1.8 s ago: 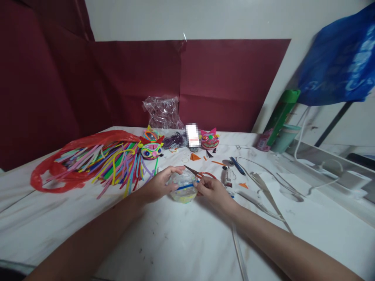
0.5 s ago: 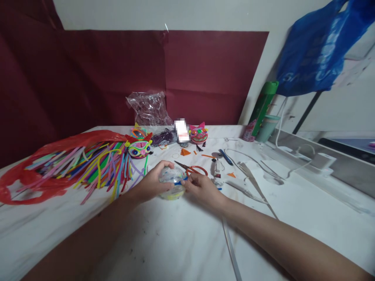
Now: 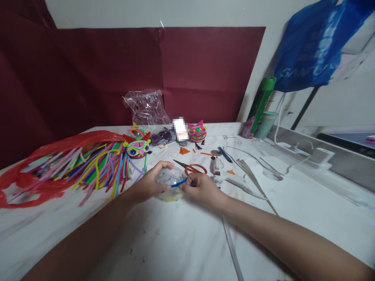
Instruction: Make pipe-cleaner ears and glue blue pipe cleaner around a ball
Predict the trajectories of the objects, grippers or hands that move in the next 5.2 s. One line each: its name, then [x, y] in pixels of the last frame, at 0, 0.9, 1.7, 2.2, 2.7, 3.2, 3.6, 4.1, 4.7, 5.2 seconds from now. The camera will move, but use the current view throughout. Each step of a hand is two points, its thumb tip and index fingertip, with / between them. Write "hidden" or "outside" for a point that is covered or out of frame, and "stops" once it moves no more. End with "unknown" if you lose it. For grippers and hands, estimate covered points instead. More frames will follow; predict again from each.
blue pipe cleaner: [179, 183] [175, 185] [180, 183] [187, 189] [185, 189] [182, 184] stops
left hand: [172, 187]/[172, 169] [170, 174]/[171, 169] [173, 185]/[170, 169] [176, 191]/[175, 173] [175, 189]/[174, 171] [175, 187]/[171, 170] [175, 186]/[173, 170] [174, 184]/[170, 169] [176, 186]/[172, 170] [176, 183]/[173, 170]
right hand: [181, 187]/[189, 191] [180, 188]/[188, 191] [187, 182]/[189, 184] [189, 187]/[190, 186] stops

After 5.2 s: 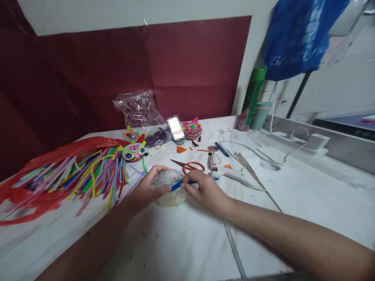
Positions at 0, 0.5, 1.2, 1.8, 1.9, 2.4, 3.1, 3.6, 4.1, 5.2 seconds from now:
translucent plastic ball: [171, 188] [168, 189] [168, 189] [168, 188] [168, 189] [168, 188] [166, 190] [166, 190] [165, 190] [152, 175]
blue pipe cleaner: [178, 184] [176, 184] [176, 188] [176, 188] [176, 189] [176, 189] [174, 191] [174, 190] [174, 191] [150, 163]
left hand: [171, 184]/[168, 171] [169, 189]/[165, 171] [172, 193]/[167, 172] [170, 196]/[167, 172] [170, 196]/[168, 172] [171, 194]/[169, 173] [168, 197]/[169, 175] [170, 197]/[167, 175] [171, 198]/[167, 175] [150, 168]/[145, 159]
right hand: [184, 184]/[184, 187] [183, 185]/[183, 189] [182, 190]/[183, 190] [184, 187]/[185, 189] [184, 188]/[185, 190] [181, 192]/[183, 193] [180, 193]/[183, 193] [180, 192]/[181, 194] [180, 192]/[181, 193] [211, 155]/[208, 158]

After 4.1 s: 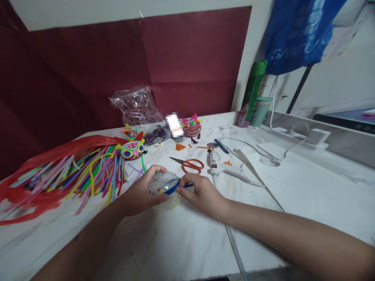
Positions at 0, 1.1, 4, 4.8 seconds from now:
translucent plastic ball: [164, 188] [150, 173] [159, 176] [163, 180]
blue pipe cleaner: [173, 188] [148, 161] [157, 167] [169, 180]
white hot glue gun: [213, 160] [211, 161] [205, 150] [205, 150]
white paper sheet: [293, 185] [293, 185] [286, 120] [269, 133]
left hand: [169, 196]/[166, 172] [148, 166]/[143, 157] [154, 170]/[150, 160] [163, 189]/[159, 166]
right hand: [179, 189]/[180, 191] [210, 151]/[208, 155] [252, 132]/[248, 131] [177, 177]/[176, 177]

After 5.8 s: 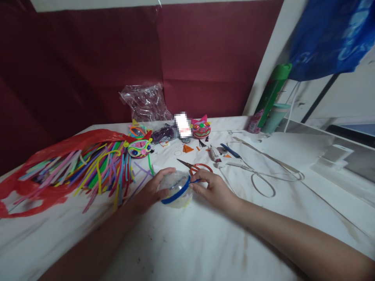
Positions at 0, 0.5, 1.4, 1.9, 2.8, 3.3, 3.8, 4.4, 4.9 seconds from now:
translucent plastic ball: [175, 191] [174, 193] [176, 190] [177, 193] [176, 194] [170, 191] [165, 181] [163, 180] [162, 179]
blue pipe cleaner: [179, 194] [181, 193] [180, 187] [183, 193] [184, 192] [170, 181] [162, 171] [153, 175] [156, 172]
right hand: [191, 184]/[190, 185] [189, 193]/[188, 191] [193, 189]/[191, 178] [190, 189]/[189, 190] [194, 193]/[188, 187] [196, 186]/[192, 187] [224, 155]/[220, 152] [230, 161]/[226, 153] [207, 167]/[202, 167]

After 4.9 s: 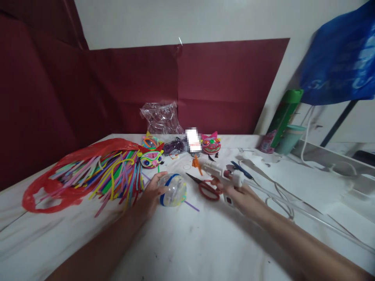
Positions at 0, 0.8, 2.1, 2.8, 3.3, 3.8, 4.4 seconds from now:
translucent plastic ball: [173, 190] [181, 216] [170, 188] stops
blue pipe cleaner: [167, 183] [179, 203] [172, 187] stops
white hot glue gun: [224, 178] [217, 185] [206, 195] [205, 200] [206, 197] [204, 200] [205, 196]
left hand: [168, 187]/[167, 174] [172, 212]/[181, 187] [169, 195]/[168, 173] stops
right hand: [218, 183]/[213, 183] [212, 191]/[208, 194] [208, 206]/[203, 209] [210, 208]/[216, 215] stops

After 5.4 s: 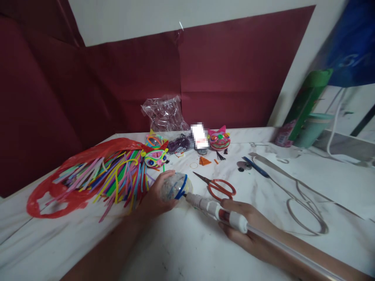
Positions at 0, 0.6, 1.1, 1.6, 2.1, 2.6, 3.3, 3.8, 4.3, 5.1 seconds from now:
translucent plastic ball: [176, 190] [176, 190] [176, 189] [176, 189] [176, 189] [175, 188] [176, 189] [176, 189] [175, 187] [191, 199]
blue pipe cleaner: [182, 190] [181, 190] [181, 189] [181, 189] [181, 189] [181, 189] [181, 190] [181, 189] [177, 184] [197, 200]
white hot glue gun: [217, 212] [217, 210] [216, 205] [217, 208] [216, 210] [216, 210] [217, 202] [218, 199] [225, 188] [234, 175]
left hand: [177, 200]/[175, 173] [176, 200]/[174, 174] [177, 200]/[174, 173] [177, 200]/[174, 174] [177, 199]/[174, 173] [176, 198]/[173, 173] [178, 199]/[174, 174] [177, 199]/[174, 174] [174, 195]/[171, 171] [187, 211]/[188, 181]
right hand: [222, 222]/[232, 229] [222, 219]/[231, 227] [222, 216]/[230, 225] [223, 218]/[230, 226] [219, 220]/[229, 228] [219, 218]/[230, 229] [222, 213]/[230, 221] [222, 212]/[231, 220] unknown

